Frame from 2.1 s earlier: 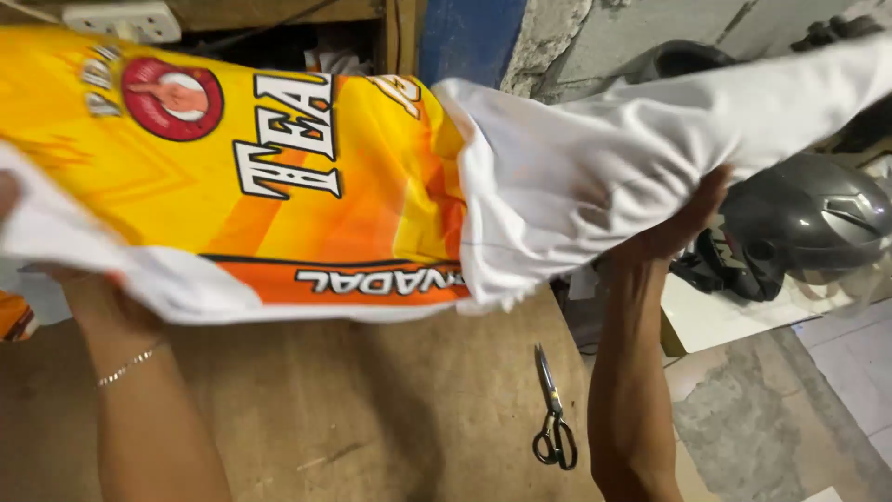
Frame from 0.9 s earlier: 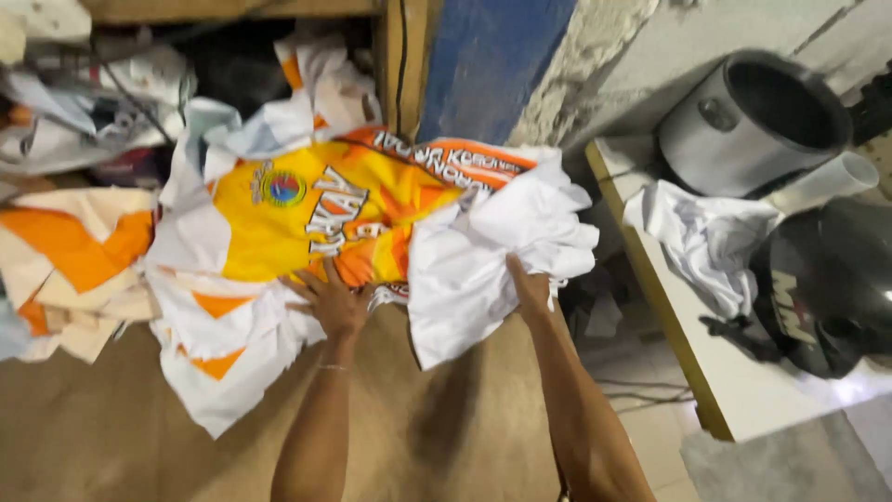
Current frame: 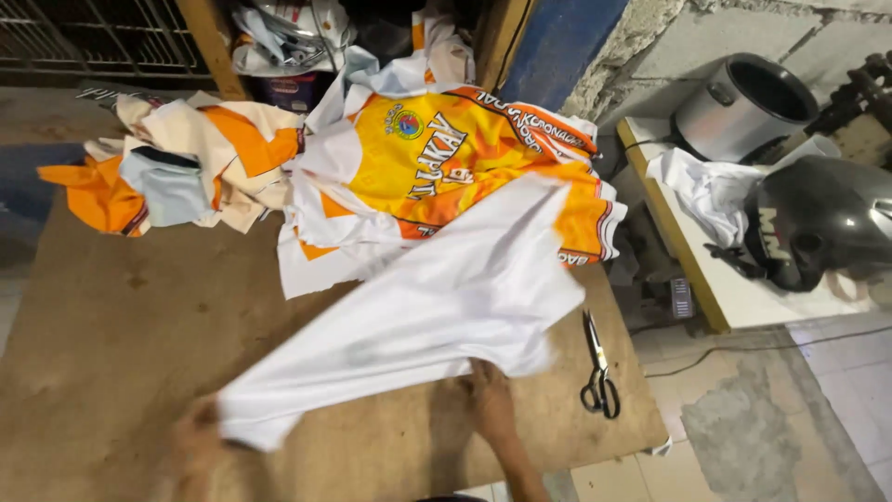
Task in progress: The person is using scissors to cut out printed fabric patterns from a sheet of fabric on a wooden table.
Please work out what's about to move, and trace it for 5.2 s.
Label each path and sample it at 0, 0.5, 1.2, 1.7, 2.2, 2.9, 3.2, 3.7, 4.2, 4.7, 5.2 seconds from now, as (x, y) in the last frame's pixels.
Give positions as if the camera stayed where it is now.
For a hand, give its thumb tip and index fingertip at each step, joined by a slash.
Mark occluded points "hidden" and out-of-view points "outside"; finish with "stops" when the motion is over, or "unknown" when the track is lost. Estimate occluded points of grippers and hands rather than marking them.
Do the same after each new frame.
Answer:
yellow TEAM LAKAY jersey panel: (446, 174) (446, 174) (446, 174) (460, 171) (455, 156) (457, 163) (456, 181) stops
white CRIMINOLOGY INTERN fabric panel: hidden (391, 326) (488, 368) (479, 336) (479, 336) (479, 336) (479, 331) (495, 355) (502, 375) (480, 372) (375, 382)
white fabric with pattern outlines and dark emblem: (404, 328) (217, 437) (222, 318) (209, 325) (209, 325) (209, 325) (209, 325) (175, 345) (199, 329) (439, 89) (431, 129)
left hand: (228, 405)/(226, 390) (393, 435)/(373, 390) (118, 356)/(82, 350) (375, 265)/(371, 252) (394, 213)/(376, 211) (394, 226)/(379, 223) (373, 289)/(365, 260) (248, 387)/(246, 371) (283, 322)/(272, 329) (443, 240)/(441, 213) (263, 336)/(264, 333)
right hand: (465, 388)/(466, 355) (398, 396)/(409, 383) (546, 401)/(555, 384) (470, 268)/(471, 242) (452, 207)/(467, 207) (403, 251)/(409, 228) (444, 331)/(458, 298) (457, 344)/(470, 315) (454, 440)/(461, 403) (409, 430)/(428, 382) (464, 415)/(475, 384)

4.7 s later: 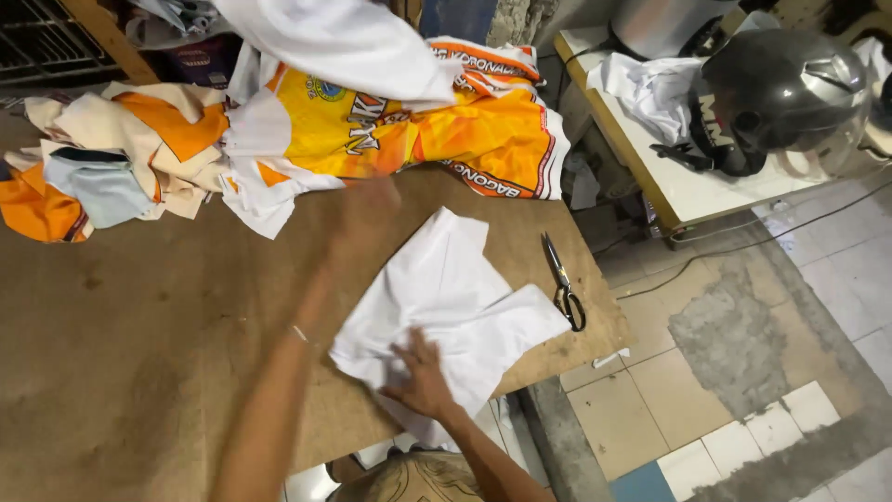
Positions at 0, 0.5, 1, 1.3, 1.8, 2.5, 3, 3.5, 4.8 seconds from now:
white CRIMINOLOGY INTERN fabric panel: (439, 318) (344, 347) (312, 370) (323, 366) (315, 380) (219, 330) (232, 355) (186, 361) (233, 354)
white fabric with pattern outlines and dark emblem: (341, 42) (328, 84) stops
left hand: (377, 197)/(370, 170) (232, 325)/(235, 323) (282, 330)/(273, 314) (288, 315)/(288, 307) (224, 299)/(243, 286) (199, 385)/(157, 378) (143, 445)/(92, 419) (265, 410)/(220, 377) (326, 401)/(285, 373)
right hand: (384, 385)/(397, 339) (438, 363)/(445, 333) (441, 350)/(445, 332) (450, 355)/(459, 357) (322, 345)/(341, 294) (352, 349)/(345, 328) (476, 319)/(488, 287) (395, 319)/(402, 285) (396, 348)/(392, 319)

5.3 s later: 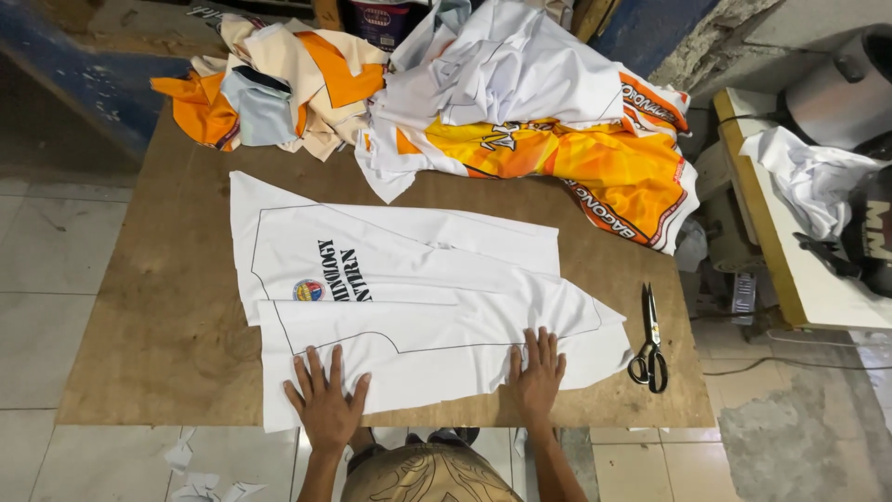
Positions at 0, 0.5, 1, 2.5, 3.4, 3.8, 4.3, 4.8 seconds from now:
white CRIMINOLOGY INTERN fabric panel: (411, 300) (407, 315) (441, 154) hidden hidden hidden hidden hidden
white fabric with pattern outlines and dark emblem: (523, 72) (523, 72) (523, 72) (424, 267) (459, 292) (450, 266) (516, 305) (418, 320)
left hand: (366, 379)/(335, 346) (288, 376)/(288, 367) (191, 161)/(189, 148) (391, 305)/(380, 313) (377, 366)/(378, 361) (404, 260)/(346, 237) (491, 291)/(501, 296) (399, 308)/(405, 306)
right hand: (514, 349)/(527, 329) (576, 358)/(578, 361) (712, 232)/(702, 245) (546, 272)/(543, 286) (645, 291)/(639, 302) (594, 282)/(585, 283) (560, 278)/(545, 274) (457, 338)/(439, 336)

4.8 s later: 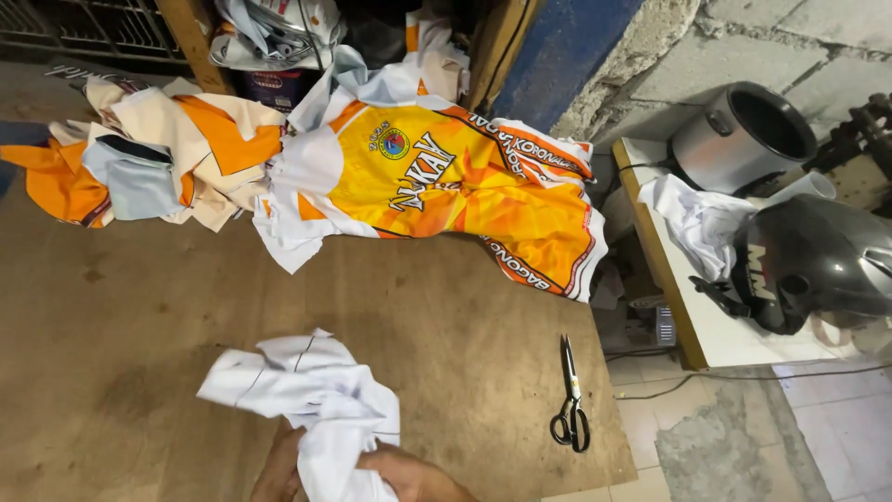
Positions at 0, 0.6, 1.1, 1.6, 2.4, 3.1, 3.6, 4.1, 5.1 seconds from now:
yellow TEAM LAKAY jersey panel: (443, 185) (443, 185) (443, 185) (447, 197) (435, 208) (448, 275) (310, 408) (308, 385) (252, 290)
white fabric with pattern outlines and dark emblem: (328, 404) (371, 439) (405, 45) (406, 73) stops
left hand: (303, 396)/(314, 389) (345, 451)/(351, 428) (264, 415)/(273, 406) (333, 379)/(331, 374) (325, 171)/(308, 163) (352, 316)/(354, 305) (69, 444)/(44, 435) (189, 445)/(156, 429) outside
right hand: (364, 430)/(347, 426) (377, 465)/(372, 439) (455, 84)/(436, 86) (459, 231)/(454, 223) (433, 392)/(440, 365) (446, 394)/(443, 383) (491, 390)/(481, 377) (510, 357)/(511, 351) (617, 263)/(615, 258)

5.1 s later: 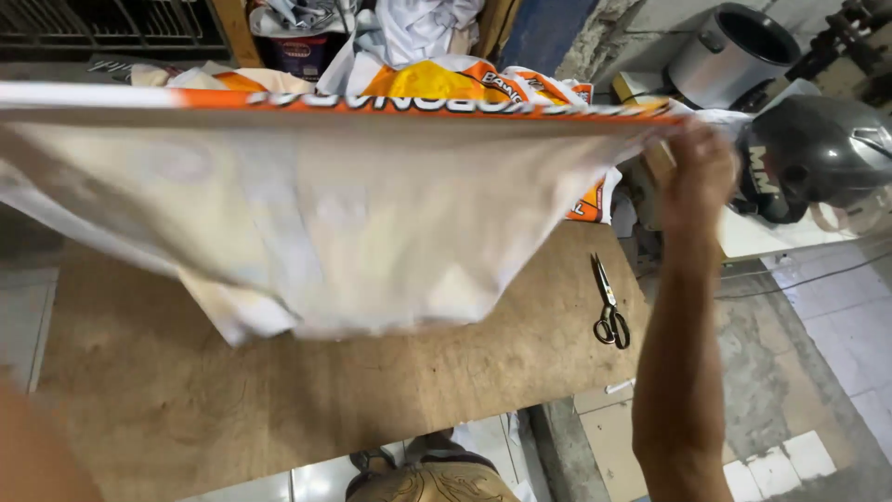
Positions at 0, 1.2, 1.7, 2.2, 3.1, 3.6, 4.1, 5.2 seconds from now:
yellow TEAM LAKAY jersey panel: (348, 202) (324, 293) (330, 271) (352, 311) (355, 364) (334, 360) (323, 346) (338, 345)
left hand: (60, 184)/(62, 151) (152, 406)/(142, 411) (129, 305)/(103, 293) (13, 465)/outside (100, 474)/(94, 469) (124, 369)/(130, 375) (358, 339)/(341, 302) (204, 414)/(190, 429)
right hand: (655, 132)/(655, 124) (519, 329)/(529, 324) (557, 249)/(551, 247) (687, 317)/(676, 303) (590, 341)/(596, 358) (512, 245)/(513, 247) (415, 327)/(427, 297) (523, 331)/(542, 317)

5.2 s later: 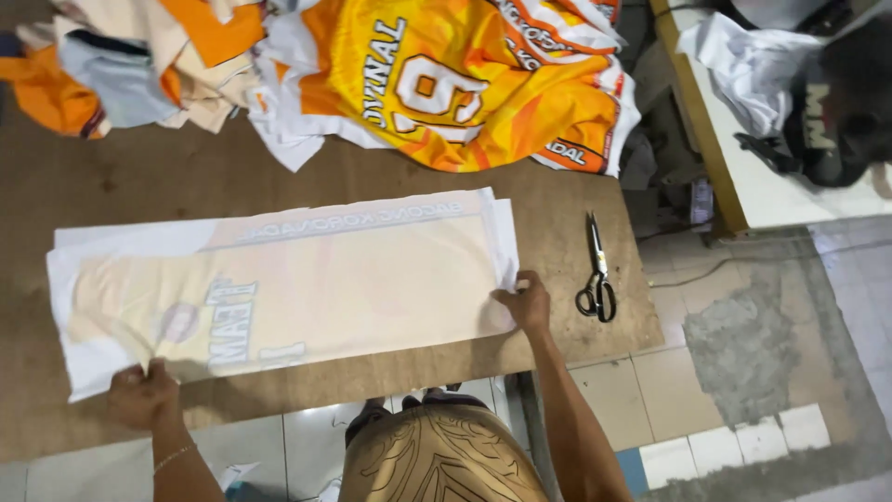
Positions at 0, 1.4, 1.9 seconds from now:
left hand: (157, 356)/(145, 369) (260, 279)/(254, 256) (222, 249)/(221, 243)
right hand: (493, 293)/(517, 279) (515, 313)/(536, 295) (489, 284)/(502, 265)

